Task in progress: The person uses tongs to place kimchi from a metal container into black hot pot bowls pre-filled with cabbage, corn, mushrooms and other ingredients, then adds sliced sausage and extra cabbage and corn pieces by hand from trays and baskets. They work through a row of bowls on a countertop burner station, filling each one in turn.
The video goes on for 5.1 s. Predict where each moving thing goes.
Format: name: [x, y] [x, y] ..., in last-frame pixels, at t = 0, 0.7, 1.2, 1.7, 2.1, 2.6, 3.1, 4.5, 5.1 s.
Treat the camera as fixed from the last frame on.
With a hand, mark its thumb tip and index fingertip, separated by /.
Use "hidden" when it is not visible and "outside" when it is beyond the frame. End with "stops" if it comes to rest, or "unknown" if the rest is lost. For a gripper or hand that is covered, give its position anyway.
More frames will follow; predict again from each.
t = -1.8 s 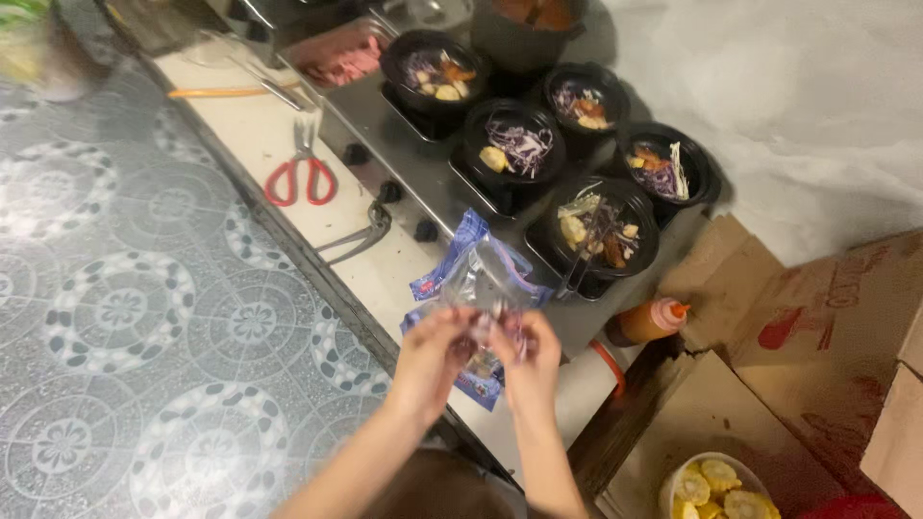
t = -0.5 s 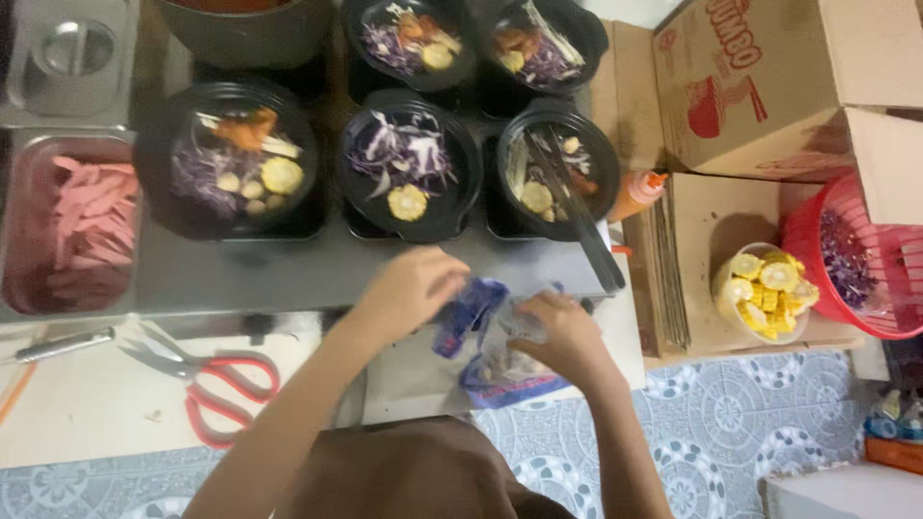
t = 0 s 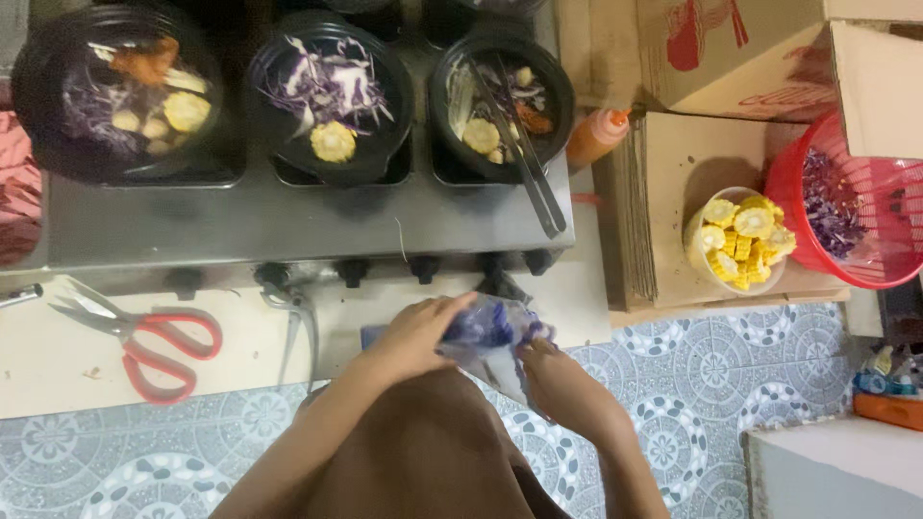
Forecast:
blue and clear plastic food bag: [487, 340] [488, 336] [494, 330] [479, 325] [437, 328] [423, 303] stops
handful of small beige fish balls: hidden hidden hidden hidden [476, 306] [331, 77] [310, 87] [279, 86] [279, 86]
left hand: [450, 364]/[468, 296] [442, 333]/[442, 306] [426, 322]/[428, 307] [416, 312]/[422, 297] [374, 318]/[372, 290] [321, 289]/[296, 245] [320, 273]/[301, 241] [401, 268]/[374, 228] [440, 373]/[426, 258]
right hand: [531, 370]/[520, 358] [456, 327]/[455, 321] [455, 320]/[457, 314] [446, 318]/[450, 311] [478, 326]/[468, 319] [331, 86]/[327, 80] [322, 87]/[306, 77] [474, 290]/[461, 260] [506, 305]/[499, 302]

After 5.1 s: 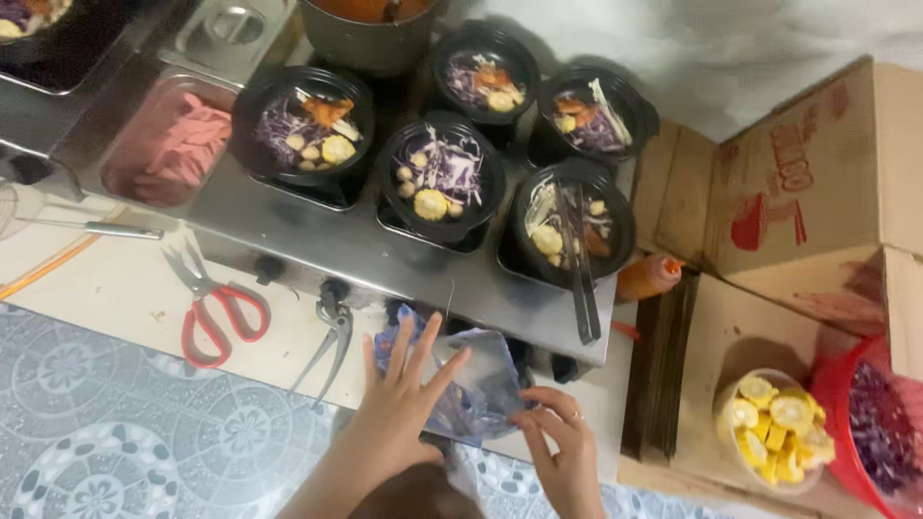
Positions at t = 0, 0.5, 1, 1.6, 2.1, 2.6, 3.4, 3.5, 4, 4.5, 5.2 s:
blue and clear enoki mushroom packet: hidden hidden hidden hidden hidden hidden [844, 502] [844, 502] [844, 502] [873, 463] [887, 463]
left hand: [440, 462]/[468, 348] [438, 451]/[435, 380] [298, 436]/[362, 412] outside/[232, 451] [313, 456]/[314, 369] outside outside outside outside/[879, 498] outside/[908, 474] [862, 471]/[856, 457]
right hand: [524, 421]/[519, 415] [495, 436]/[516, 390] outside/[344, 472] [173, 487]/[195, 388] outside/[318, 459] outside outside outside [851, 502]/[847, 497] [909, 494]/[898, 481] outside

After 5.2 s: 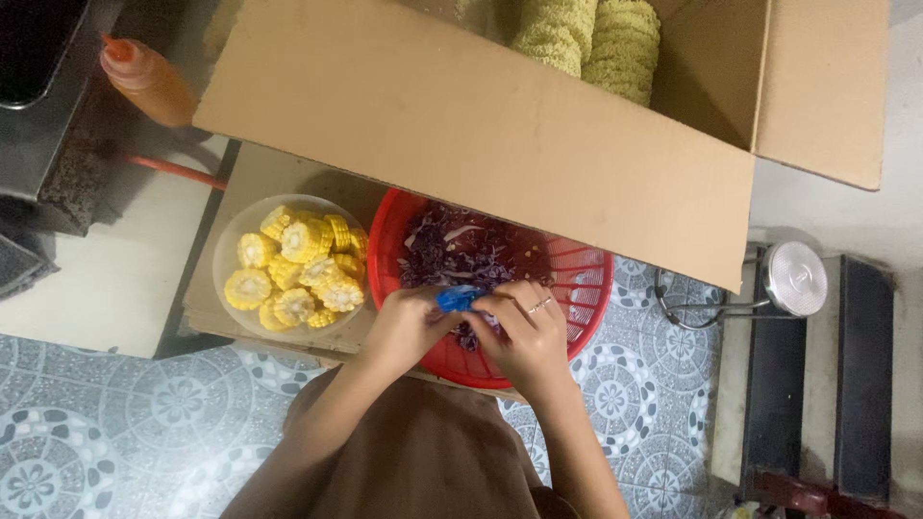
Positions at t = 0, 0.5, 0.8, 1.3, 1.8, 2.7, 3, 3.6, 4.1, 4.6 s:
blue and clear enoki mushroom packet: [459, 300] [455, 315] [464, 337] [489, 326] [473, 304] stops
bunch of white enoki mushrooms: hidden hidden hidden [548, 329] [546, 298] outside outside outside outside outside
left hand: [459, 316]/[458, 302] [447, 331]/[455, 312] [447, 347]/[465, 328] [464, 331]/[469, 308] [463, 332]/[432, 274] outside outside outside outside outside
right hand: [467, 312]/[483, 305] [474, 345]/[471, 335] [477, 341]/[485, 322] [588, 331]/[591, 326] [625, 311]/[622, 307] outside outside outside outside outside

